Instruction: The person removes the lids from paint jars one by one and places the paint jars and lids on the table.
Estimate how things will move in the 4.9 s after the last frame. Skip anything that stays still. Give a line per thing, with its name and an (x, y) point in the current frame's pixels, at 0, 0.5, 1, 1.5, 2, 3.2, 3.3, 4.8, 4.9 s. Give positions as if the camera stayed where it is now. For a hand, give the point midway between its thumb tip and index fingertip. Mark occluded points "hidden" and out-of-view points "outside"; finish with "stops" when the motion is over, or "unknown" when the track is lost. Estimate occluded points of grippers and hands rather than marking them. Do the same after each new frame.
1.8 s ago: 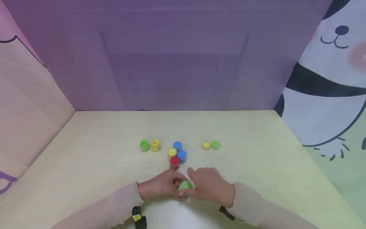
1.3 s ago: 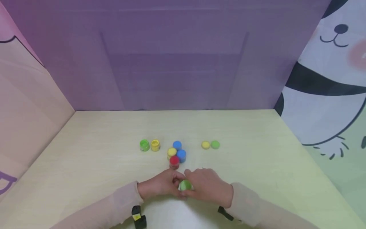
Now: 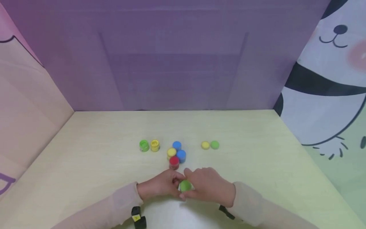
green paint jar: (185, 190) (185, 190) (185, 191) (185, 191) (183, 188) (164, 174) (162, 171) (154, 156) (155, 156)
green jar lid: (185, 185) (185, 185) (185, 185) (185, 184) (190, 179) (205, 158) stops
left hand: (189, 191) (188, 191) (189, 190) (188, 192) (187, 192) (168, 178) (166, 174) (158, 157) (158, 157)
right hand: (185, 191) (185, 189) (187, 190) (188, 188) (192, 181) (207, 158) (207, 157) (200, 155) (195, 156)

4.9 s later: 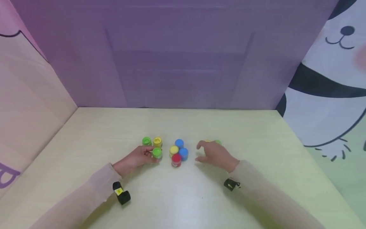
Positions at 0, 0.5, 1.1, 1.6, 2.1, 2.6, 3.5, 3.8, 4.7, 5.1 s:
blue paint jar: (184, 158) (184, 158) (184, 158) (184, 158) (185, 159) (189, 163) (189, 182) stops
blue jar lid: (184, 151) (184, 151) (183, 152) (183, 153) (185, 153) (190, 157) (189, 176) (188, 178) stops
left hand: (160, 155) (160, 155) (160, 156) (159, 156) (159, 154) (165, 154) (187, 179) (189, 181) (192, 185) (192, 186)
right hand: (198, 154) (188, 154) (185, 155) (184, 154) (185, 155) (190, 159) (190, 178) (189, 180) (190, 183) (190, 183)

